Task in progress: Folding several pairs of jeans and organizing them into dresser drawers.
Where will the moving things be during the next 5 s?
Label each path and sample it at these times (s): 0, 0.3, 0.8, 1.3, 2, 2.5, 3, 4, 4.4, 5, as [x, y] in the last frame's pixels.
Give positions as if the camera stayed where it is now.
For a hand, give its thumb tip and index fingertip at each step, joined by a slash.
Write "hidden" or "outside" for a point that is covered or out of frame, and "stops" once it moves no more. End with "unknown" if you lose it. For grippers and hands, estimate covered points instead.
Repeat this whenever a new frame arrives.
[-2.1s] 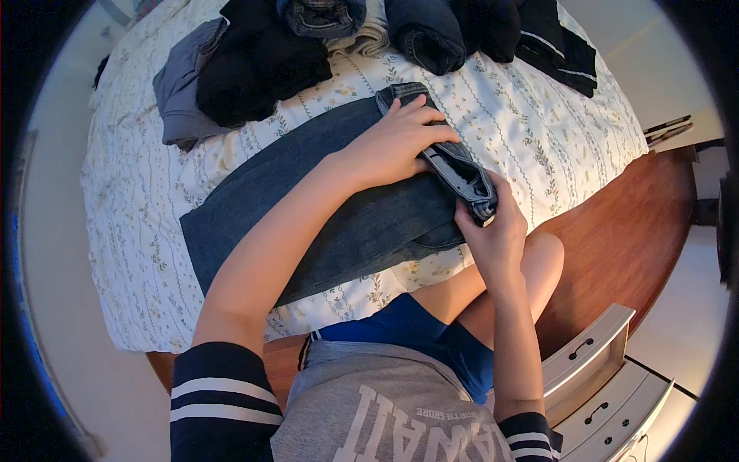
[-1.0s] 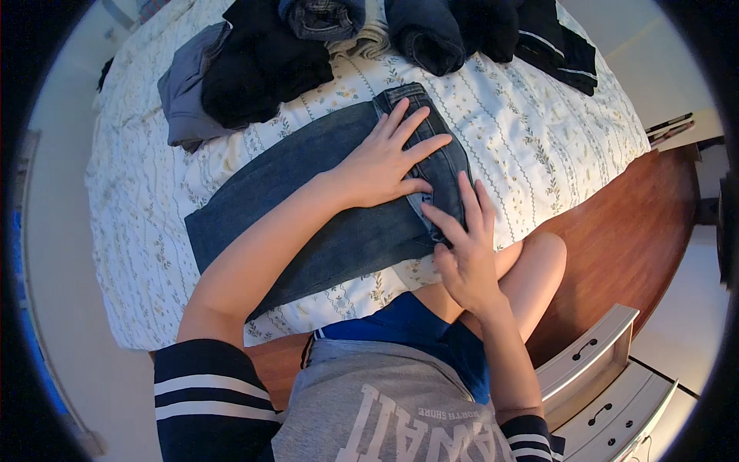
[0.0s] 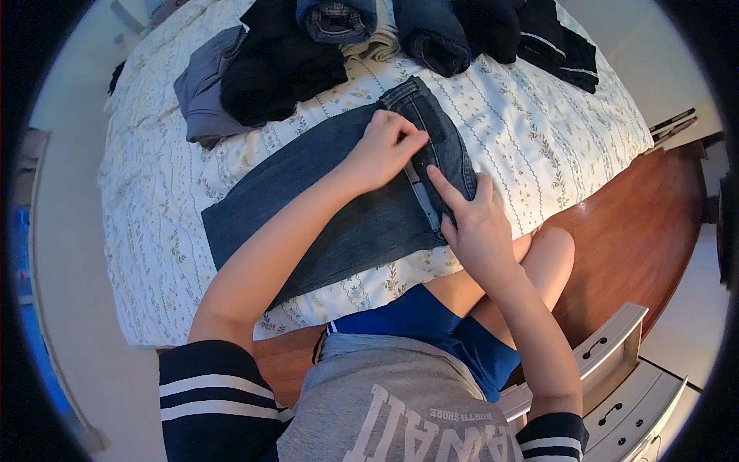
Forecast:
dark grey-blue jeans: [352, 208] [343, 210] [308, 192] [325, 220] [302, 219] [294, 219] [276, 212] [401, 191] [404, 183] [390, 178]
left hand: [417, 146]/[414, 130] [390, 110]/[395, 125] [382, 135]/[383, 143] [320, 156]/[309, 140] [213, 223]/[212, 223] [210, 220]/[196, 184] [326, 216]/[321, 174] [425, 108]/[432, 97] [364, 148]/[378, 106] [390, 283]/[384, 228]
right hand: [452, 216]/[431, 171] [438, 207]/[415, 181] [387, 243]/[368, 216] [387, 215]/[378, 160] [382, 221]/[372, 166] [358, 213]/[358, 169] [388, 184]/[348, 189] [429, 267]/[424, 239] [433, 273]/[423, 236] [459, 264]/[439, 212]

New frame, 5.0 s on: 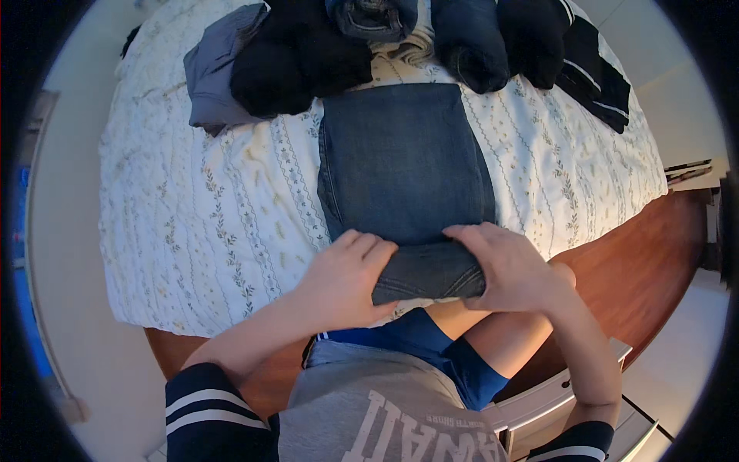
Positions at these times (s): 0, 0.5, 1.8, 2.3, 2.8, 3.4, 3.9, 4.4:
dark grey-blue jeans: [406, 196] [408, 182] [408, 184] [410, 163] [409, 154] [566, 352] [522, 445] outside
left hand: [391, 304]/[392, 248] [371, 211]/[363, 207] [369, 284]/[389, 213] [382, 160]/[377, 124] [395, 160]/[385, 127] [544, 364]/[569, 315] [530, 453]/[531, 432] outside/[407, 456]
right hand: [463, 296]/[453, 242] [471, 208]/[472, 192] [424, 243]/[408, 206] [447, 141]/[467, 128] [532, 145]/[538, 137] [593, 356]/[597, 353] outside/[505, 448] outside/[394, 457]

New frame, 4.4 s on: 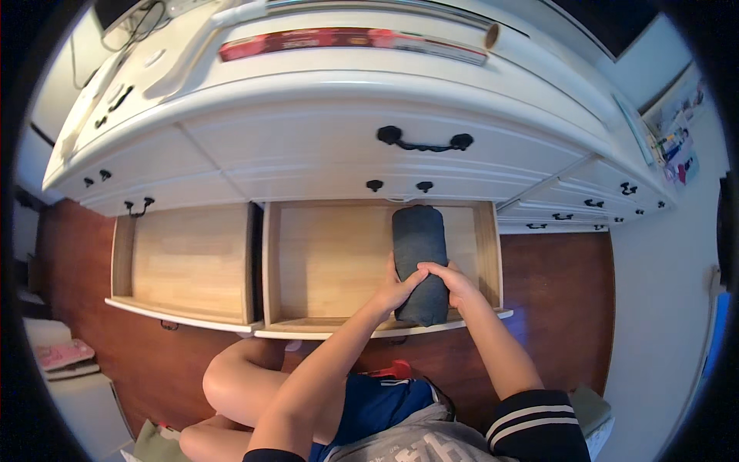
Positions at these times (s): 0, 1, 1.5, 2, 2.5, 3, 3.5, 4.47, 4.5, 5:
dark grey-blue jeans: [419, 254] [467, 252] [475, 242] [468, 244] [472, 242] [468, 242] [469, 241] [470, 242] [470, 242] [476, 242]
red square box: hidden hidden hidden hidden hidden [151, 177] [150, 180] [144, 181] [143, 182] [88, 228]
white dresser drawer with two knobs: [115, 171] [115, 171] [115, 171] [115, 171] [118, 185] [114, 259] [111, 271] stops
left hand: [426, 272]/[401, 252] [441, 322]/[439, 303] [440, 320]/[439, 307] [220, 201]/[216, 194] [111, 205]/[106, 202] [83, 308]/[80, 303] [102, 216]/[122, 224] [105, 187]/[124, 201] [105, 186]/[123, 199] [36, 240]/[58, 236]
right hand: [422, 261]/[420, 259] [463, 266]/[486, 238] [462, 269]/[456, 253] [456, 284]/[460, 253] [458, 282]/[463, 250] [455, 282]/[460, 250] stops

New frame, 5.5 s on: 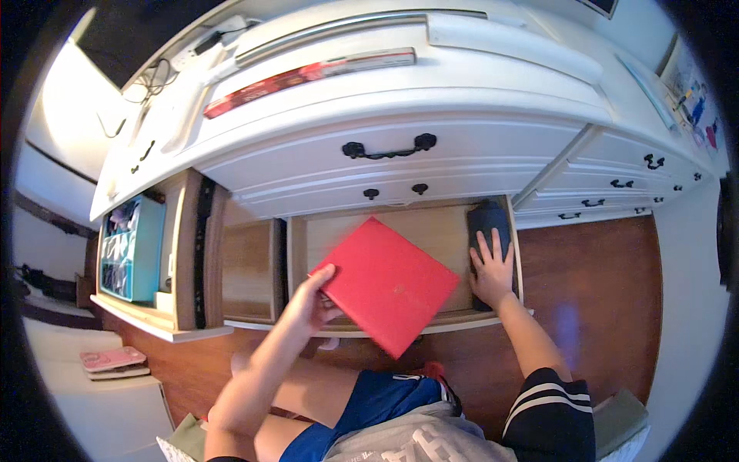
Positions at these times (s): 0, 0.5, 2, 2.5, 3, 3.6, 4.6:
dark grey-blue jeans: [488, 237] [488, 239] [432, 293] hidden hidden hidden hidden
red square box: [385, 285] [432, 271] [375, 315] hidden hidden hidden hidden
white dresser drawer with two knobs: [144, 260] [144, 260] [134, 275] [145, 214] [135, 229] stops
left hand: [331, 265]/[340, 267] [403, 288]/[400, 286] [180, 296]/[153, 284] [234, 369]/[221, 356] outside unknown
right hand: [471, 274]/[474, 251] [479, 270]/[478, 247] [256, 344]/[245, 341] [229, 212]/[201, 190] [189, 235]/[181, 211] outside outside

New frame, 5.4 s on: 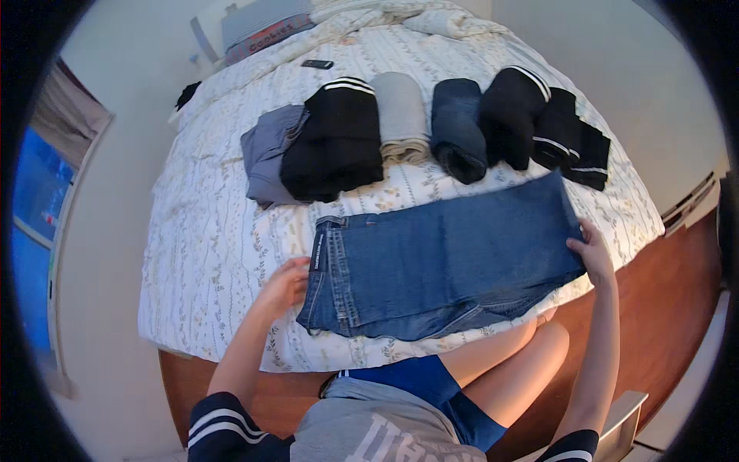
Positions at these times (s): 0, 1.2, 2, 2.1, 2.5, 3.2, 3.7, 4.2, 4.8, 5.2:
medium blue jeans: [439, 260] [439, 267] [469, 243] [470, 250] [473, 251] [470, 245] [469, 242] [469, 244] [464, 244] [459, 249]
left hand: [308, 270]/[313, 261] [349, 251]/[347, 224] [443, 289]/[469, 274] [458, 309]/[483, 295] [452, 319]/[479, 309] [448, 270]/[453, 261] [462, 299]/[459, 265] [463, 272]/[467, 253] [463, 299]/[487, 273] [467, 308]/[479, 260]
right hand: [567, 244]/[570, 223] [563, 286]/[569, 249] [485, 323]/[494, 311] [478, 342]/[487, 331] [496, 336]/[497, 333] [475, 288]/[475, 283] [469, 281]/[473, 277] [495, 276]/[502, 278] [574, 252]/[578, 252] [519, 218]/[536, 193]

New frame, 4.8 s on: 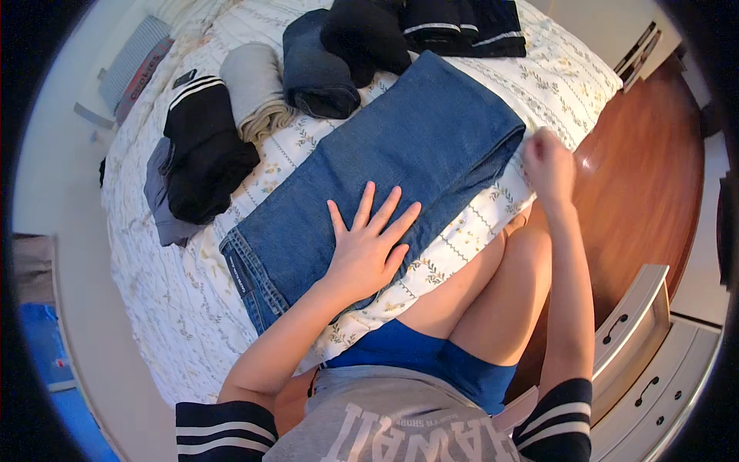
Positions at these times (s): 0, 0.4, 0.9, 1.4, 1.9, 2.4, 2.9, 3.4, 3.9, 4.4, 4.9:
medium blue jeans: [375, 185] [376, 192] [355, 206] [341, 219] [360, 216] [351, 220] [352, 212] [377, 206] [387, 194] [376, 206] [357, 221]
left hand: [403, 246]/[419, 207] [413, 254]/[403, 195] [293, 314]/[300, 274] [267, 285]/[285, 279] [246, 280]/[270, 260] [264, 231]/[258, 219] [267, 225]/[269, 196] [366, 248]/[381, 203] [396, 223]/[406, 170] [349, 251]/[350, 191] [265, 300]/[277, 287]
right hand: [523, 141]/[528, 139] [435, 125]/[446, 88] [348, 253]/[341, 209] [324, 290]/[307, 252] [321, 306]/[304, 268] [316, 305]/[296, 267] [291, 322]/[286, 278] [526, 151]/[515, 106] [540, 142]/[515, 100] [442, 106]/[450, 68] [300, 298]/[279, 264]

